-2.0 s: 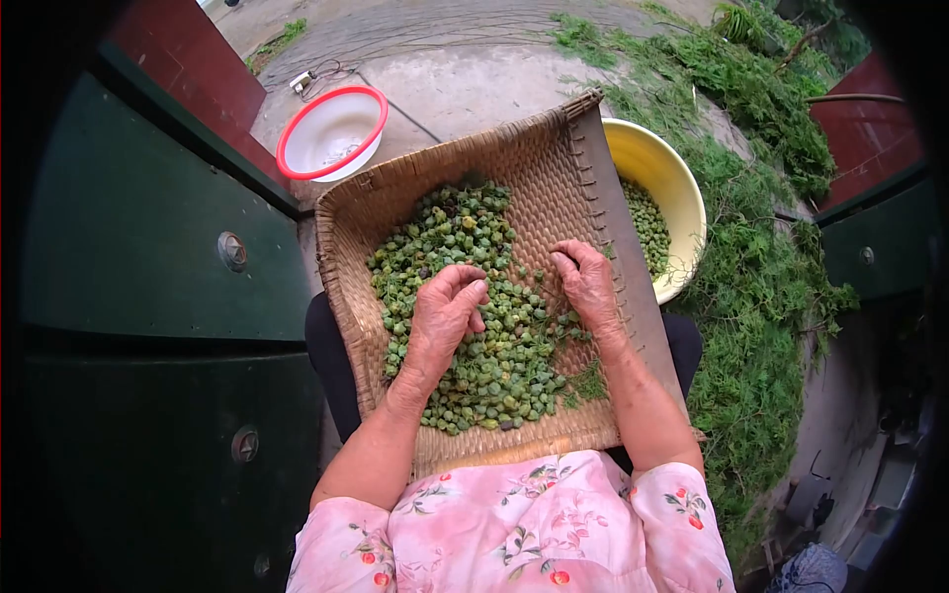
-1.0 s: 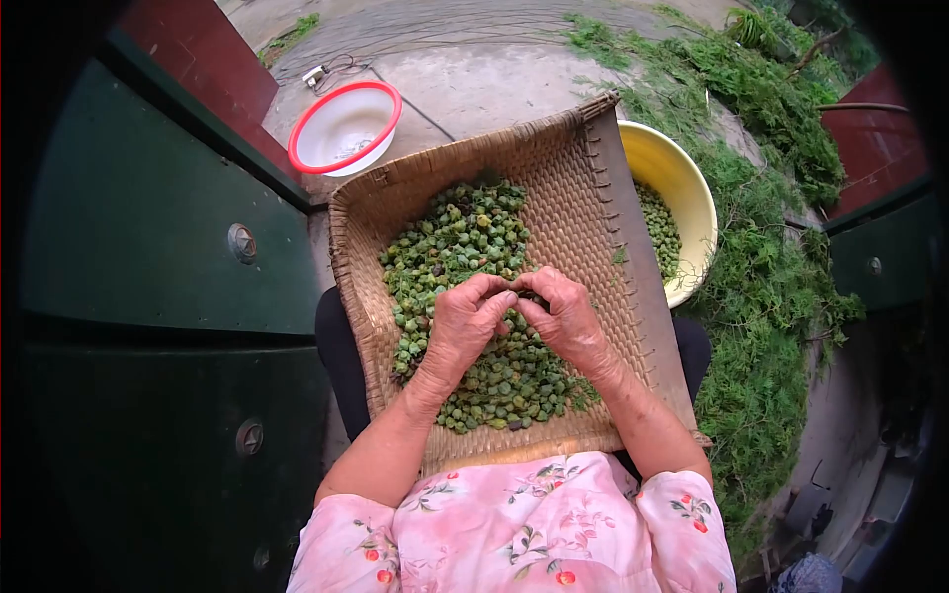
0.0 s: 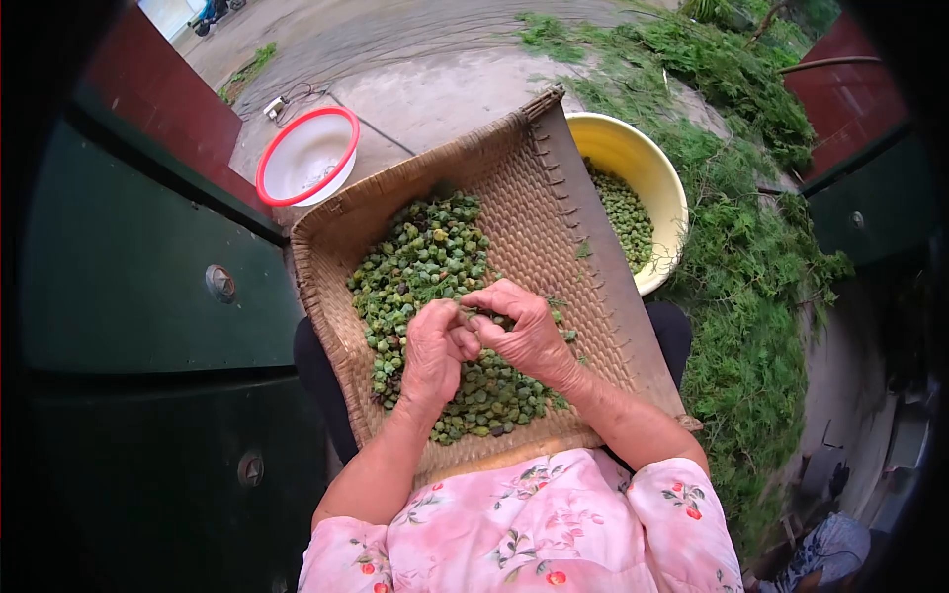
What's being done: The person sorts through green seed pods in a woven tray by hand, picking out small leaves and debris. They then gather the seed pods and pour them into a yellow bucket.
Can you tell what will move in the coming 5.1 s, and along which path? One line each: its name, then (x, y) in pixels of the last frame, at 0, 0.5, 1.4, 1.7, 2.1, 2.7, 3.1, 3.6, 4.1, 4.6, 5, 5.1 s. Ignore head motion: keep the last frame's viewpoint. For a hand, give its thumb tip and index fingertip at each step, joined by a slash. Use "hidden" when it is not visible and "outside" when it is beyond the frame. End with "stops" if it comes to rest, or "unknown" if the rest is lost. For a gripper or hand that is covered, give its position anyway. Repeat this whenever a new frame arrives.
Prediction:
handful of green seed pods: hidden hidden hidden hidden hidden hidden (431, 313) (443, 310) (445, 310) (451, 318) stops
left hand: (446, 302)/(455, 308) (391, 283)/(394, 281) (467, 307)/(472, 307) (464, 306)/(468, 304) (458, 304)/(464, 298) (434, 284)/(455, 281) (422, 285)/(442, 285) (426, 288)/(451, 289) (424, 287)/(449, 290) (433, 288)/(457, 293) stops
right hand: (477, 313)/(469, 298) (642, 218)/(638, 216) (627, 230)/(625, 210) (569, 272)/(555, 263) (543, 285)/(541, 275) (490, 283)/(486, 266) (489, 298)/(491, 283) (500, 294)/(499, 283) (505, 291)/(506, 276) (518, 299)/(510, 289) (488, 302)/(480, 281) (496, 297)/(489, 278)

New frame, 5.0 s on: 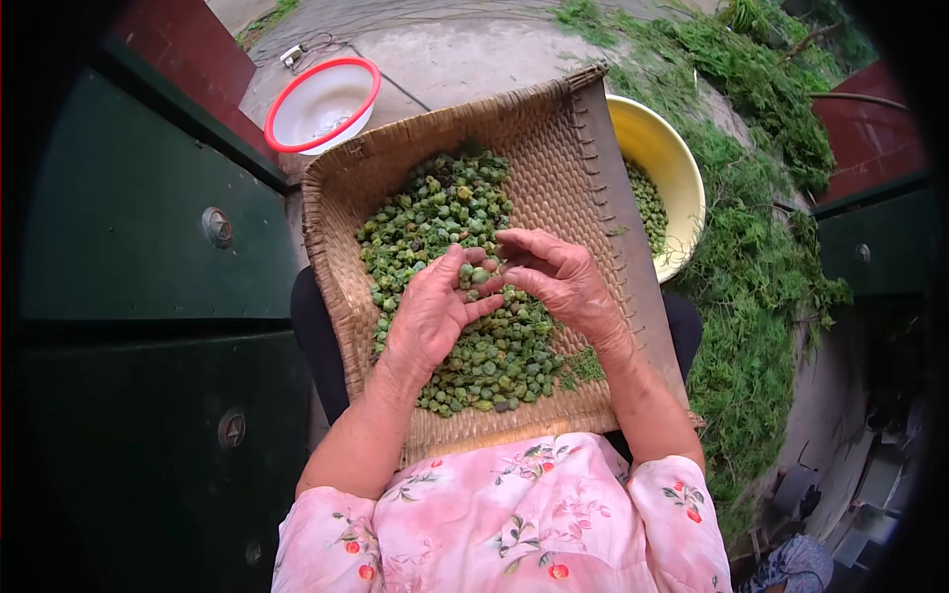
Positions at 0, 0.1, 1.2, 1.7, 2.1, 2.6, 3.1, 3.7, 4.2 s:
right hand: (516, 269)/(510, 245) (524, 264)/(519, 244) (540, 291)/(545, 283) (552, 265)/(554, 257) (541, 284)/(542, 272) (540, 266)/(539, 247) (535, 287)/(533, 273) (550, 262)/(545, 247) (580, 269)/(581, 256)

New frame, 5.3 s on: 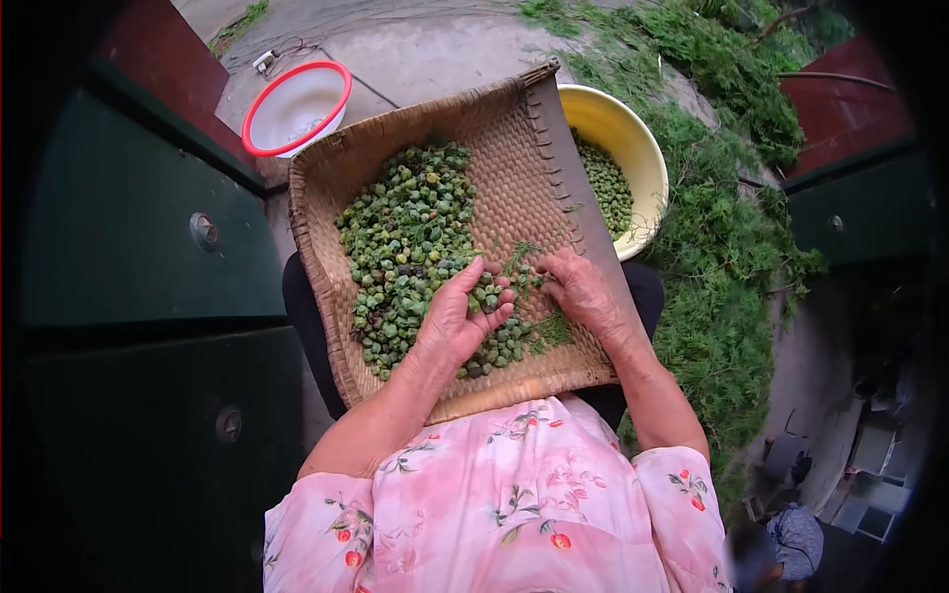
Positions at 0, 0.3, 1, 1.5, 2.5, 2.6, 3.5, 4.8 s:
handful of green seed pods: (485, 294) (485, 295) (483, 296) (480, 300) (498, 308) (499, 304) hidden hidden
left hand: (475, 258)/(494, 269) (470, 256)/(493, 268) (470, 256)/(491, 268) (471, 256)/(485, 273) (504, 283)/(506, 274) (505, 271)/(509, 270) (608, 110)/(606, 136) (320, 188)/(307, 133)
right hand: (551, 280)/(544, 266) (533, 277)/(530, 259) (534, 263)/(532, 247) (527, 291)/(519, 279) (550, 303)/(552, 299) (548, 304)/(551, 301) (549, 306)/(547, 300) (511, 270)/(515, 258)

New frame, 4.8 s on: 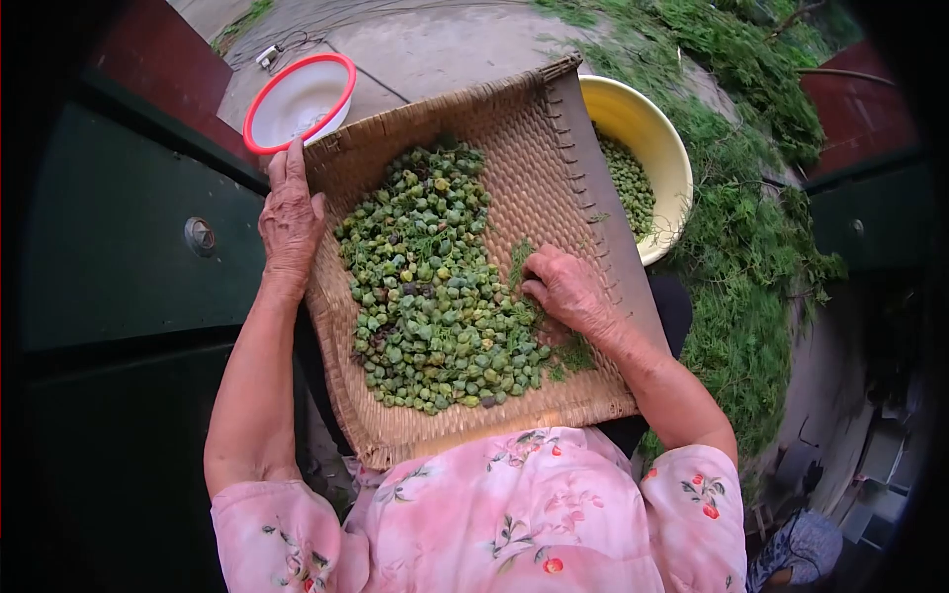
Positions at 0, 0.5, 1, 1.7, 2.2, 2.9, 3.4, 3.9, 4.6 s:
right hand: (528, 286)/(533, 273) (542, 301)/(533, 290) (536, 276)/(532, 259) (522, 271)/(515, 260) (525, 275)/(520, 259) (511, 270)/(512, 260) (534, 273)/(531, 256) (534, 277)/(527, 268) (528, 268)/(524, 264)

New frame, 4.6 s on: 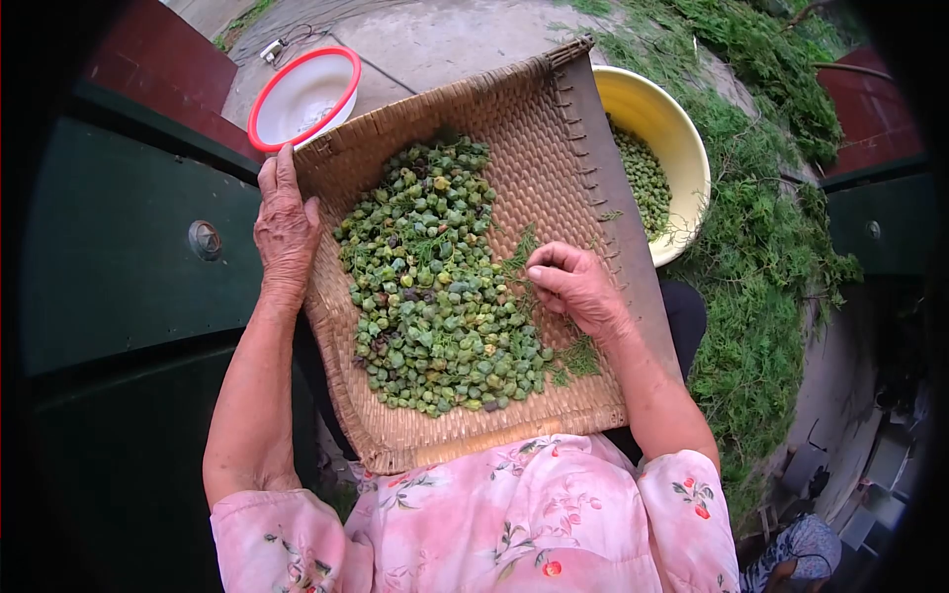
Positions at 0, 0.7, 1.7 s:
right hand: (533, 274)/(529, 269) (559, 251)/(553, 251) (525, 303)/(514, 283)

